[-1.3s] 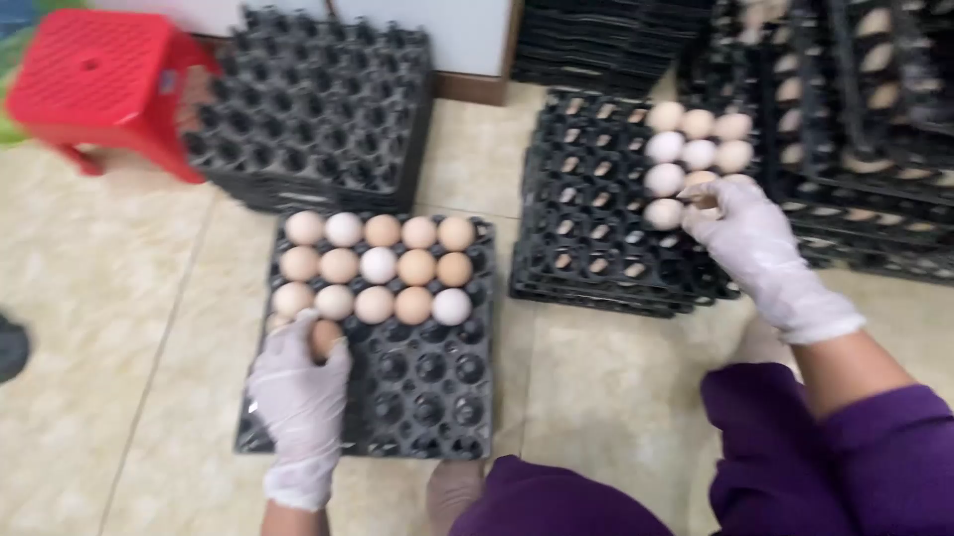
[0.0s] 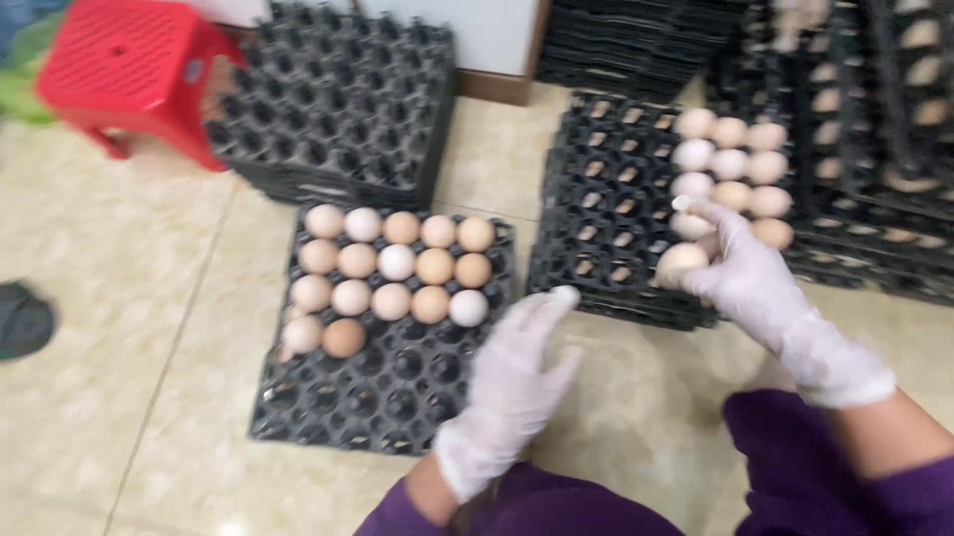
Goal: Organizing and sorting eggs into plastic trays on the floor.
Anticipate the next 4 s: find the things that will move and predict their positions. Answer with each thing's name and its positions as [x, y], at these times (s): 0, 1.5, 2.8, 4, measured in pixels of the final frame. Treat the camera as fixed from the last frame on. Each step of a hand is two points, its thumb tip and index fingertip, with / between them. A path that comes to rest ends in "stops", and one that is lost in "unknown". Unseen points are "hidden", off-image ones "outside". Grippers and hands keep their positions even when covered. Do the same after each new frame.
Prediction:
cream egg: [681, 265] hidden [382, 339] [382, 339]
pale egg: [690, 223] [687, 207] [550, 281] [436, 333]
left hand: [572, 359]/[570, 297] [416, 225]/[463, 228] [608, 336]/[623, 285] [440, 333]/[432, 311]
right hand: [673, 282]/[687, 207] [704, 202]/[692, 186] [545, 295]/[556, 298] [760, 190]/[772, 183]

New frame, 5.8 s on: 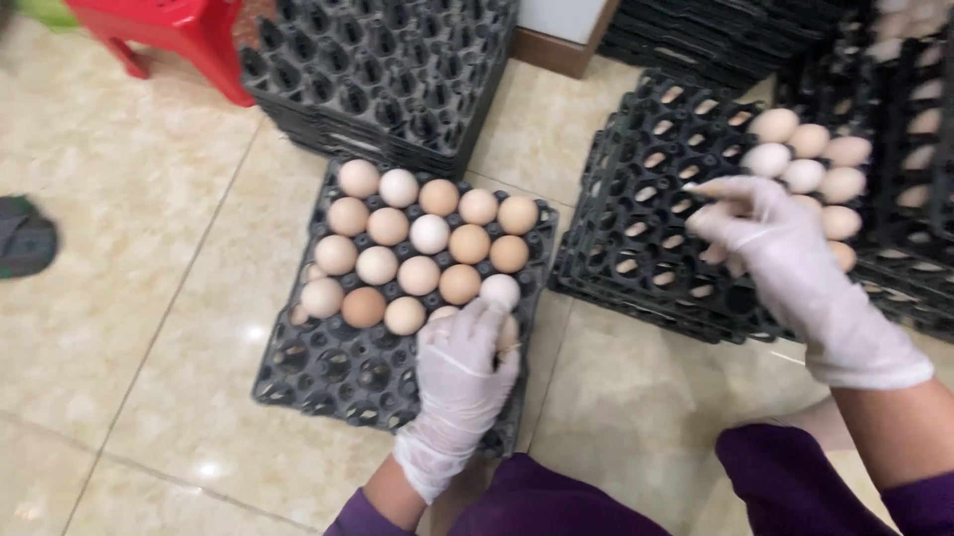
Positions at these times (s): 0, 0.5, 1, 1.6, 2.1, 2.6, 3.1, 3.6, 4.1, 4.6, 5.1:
pale egg: [504, 332] [499, 330] [491, 335] [481, 342] stops
tan egg: [841, 256] [820, 256] [820, 248] [591, 314] [353, 351] [308, 337] [301, 336] [292, 341] [294, 350] stops
pale egg: [839, 222] [839, 222] [839, 222] [839, 222] [834, 222] [829, 222] [824, 223] [827, 225] [832, 218] [612, 304] [418, 358]
left hand: [509, 339]/[505, 297] [511, 334]/[507, 295] [537, 346]/[540, 305] [584, 363]/[591, 295] [368, 365]/[332, 324] [324, 354]/[296, 311] [307, 347]/[293, 320] [313, 338]/[281, 311] [451, 348]/[452, 318] [585, 365]/[574, 280] [423, 372]/[400, 328]
right hand: [704, 225]/[694, 198] [827, 254]/[849, 248] [808, 250]/[842, 240] [604, 348]/[581, 236] [585, 336]/[568, 241] [762, 198]/[769, 159] [824, 226]/[847, 202] [819, 228]/[838, 211] [830, 218]/[851, 203] [610, 335]/[605, 232] [555, 346]/[533, 247]

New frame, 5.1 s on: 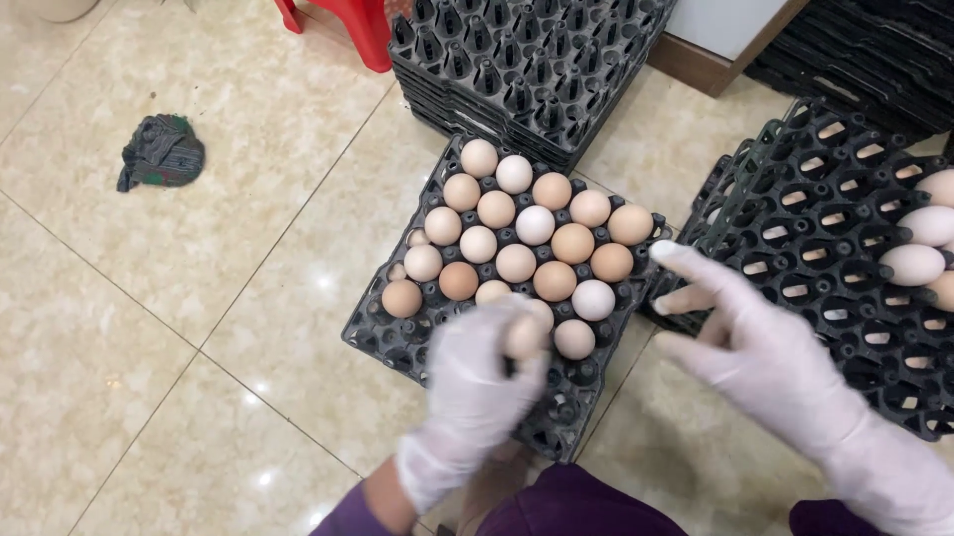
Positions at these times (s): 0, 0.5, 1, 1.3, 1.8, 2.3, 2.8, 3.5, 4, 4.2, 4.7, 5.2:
pale egg: [520, 333] [448, 304] [461, 314] [436, 329] stops
light tan egg: hidden hidden outside outside [768, 304] [648, 370] [479, 346] [494, 338] [471, 351] stops
pinkish white egg: [911, 265] [911, 265] [911, 265] [911, 265] [911, 265] [911, 265] [911, 265] [929, 266] outside [926, 247] [678, 373] [536, 379]
left hand: [532, 347]/[522, 299] [453, 317]/[443, 276] [484, 325]/[478, 277] [551, 354]/[555, 310] [693, 386]/[707, 301] [635, 397]/[648, 330] [485, 354]/[479, 311] [514, 352]/[513, 304] [603, 379]/[621, 332] [632, 375]/[651, 320] [665, 400]/[681, 348] [541, 388]/[542, 338]
right hand: [668, 357]/[667, 251] outside outside outside [772, 329]/[791, 226] [644, 406]/[628, 292] [769, 288]/[770, 223] [946, 273]/outside [944, 262]/outside [907, 265]/outside [673, 400]/[649, 287] [682, 363]/[675, 263]

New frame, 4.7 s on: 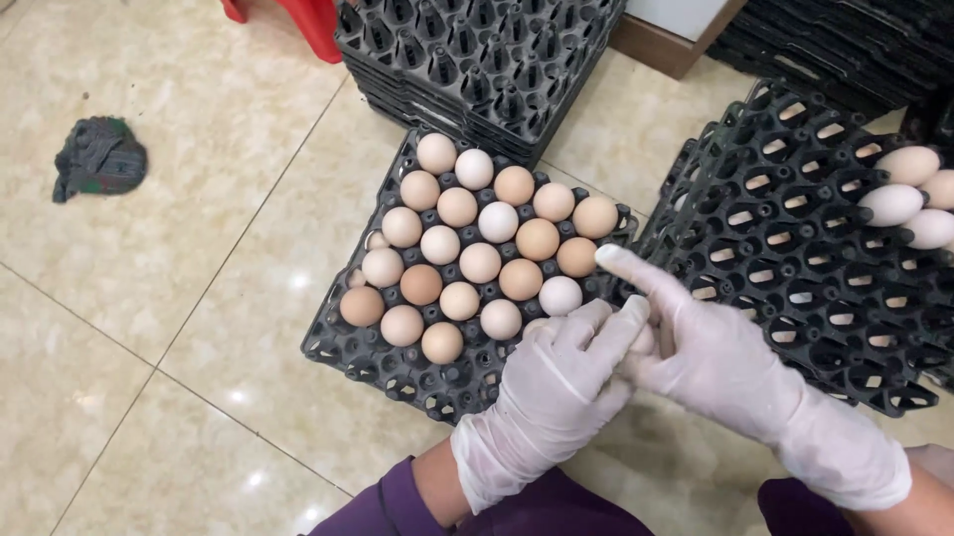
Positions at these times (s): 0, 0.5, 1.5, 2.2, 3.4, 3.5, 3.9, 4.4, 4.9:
pinkish white egg: [638, 339] [503, 357] [486, 361] hidden [475, 361] stops
pale egg: outside outside outside outside [680, 323] [650, 341] [520, 341] [522, 370] hidden
left hand: [627, 366]/[639, 315] [510, 365]/[508, 315] [495, 362]/[501, 328] [494, 356]/[501, 332] [644, 378]/[660, 291] [636, 384]/[656, 317] [534, 365]/[531, 306] [534, 386]/[539, 344] [549, 373]/[552, 347]
right hand: [638, 367]/[611, 259] [644, 331]/[634, 233] [792, 217]/[795, 171] [939, 241]/outside [677, 355]/[678, 237] [637, 377]/[627, 262] [648, 317]/[649, 206] [832, 195]/[850, 149] [932, 213]/[950, 207]

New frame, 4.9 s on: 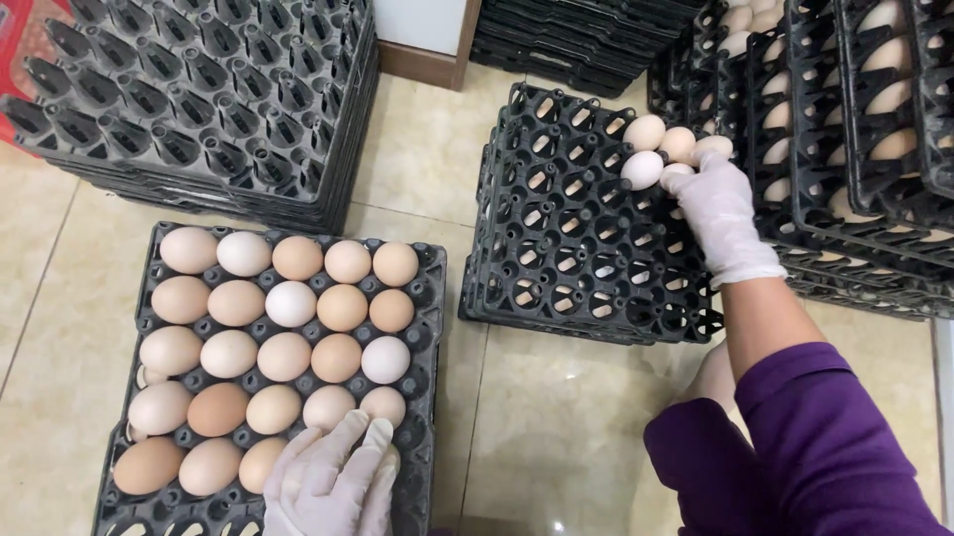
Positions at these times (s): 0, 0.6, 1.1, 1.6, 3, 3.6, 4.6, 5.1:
white egg: [675, 177] [586, 232] [408, 442] outside hidden outside stops
white egg: [641, 170] [641, 170] [641, 170] hidden [575, 182] [418, 412] hidden hidden
left hand: [393, 456]/[384, 430] [448, 447]/[440, 378] [390, 482]/[386, 437] outside/[77, 528] [354, 425]/[334, 374] [379, 479]/[370, 402] unknown
right hand: [669, 177]/[681, 167] [588, 250]/[592, 166] [443, 461]/[385, 347] [470, 356]/[444, 261] [569, 201]/[583, 134] [423, 450]/[368, 338] [543, 222]/[535, 175] [637, 137]/[628, 89]

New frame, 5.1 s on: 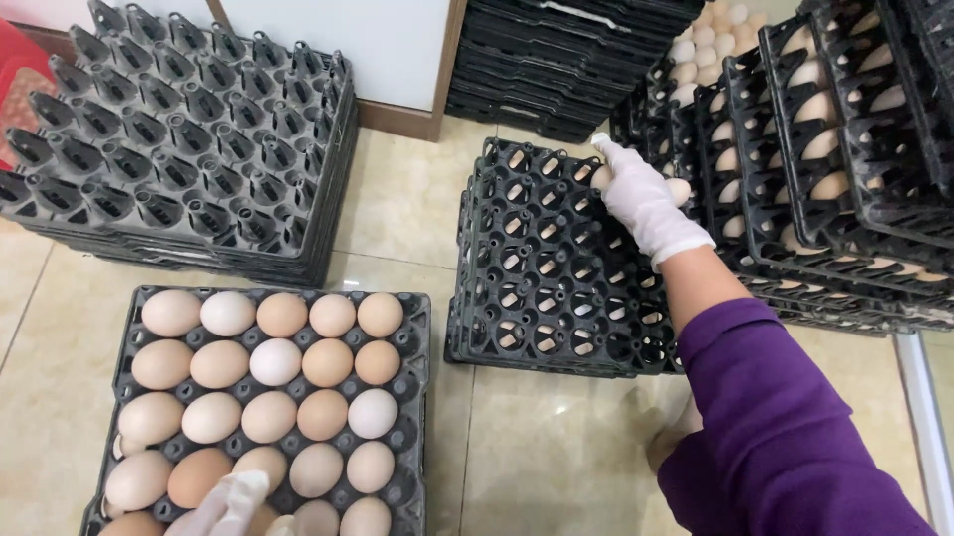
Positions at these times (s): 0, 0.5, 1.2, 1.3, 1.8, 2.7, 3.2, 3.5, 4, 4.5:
beige egg: [604, 179] [600, 196] outside outside outside stops
beige egg: [629, 205] [629, 205] [629, 205] [629, 205] [629, 205] [645, 195] [564, 337] [468, 505] outside outside
right hand: [606, 183]/[594, 139] [599, 212]/[600, 132] outside/[377, 403] [441, 507]/[387, 383] [487, 385]/[455, 321] [647, 198]/[639, 155] [578, 359]/[555, 252] [494, 524]/[435, 396] [480, 459]/[435, 359] [549, 306]/[528, 251]

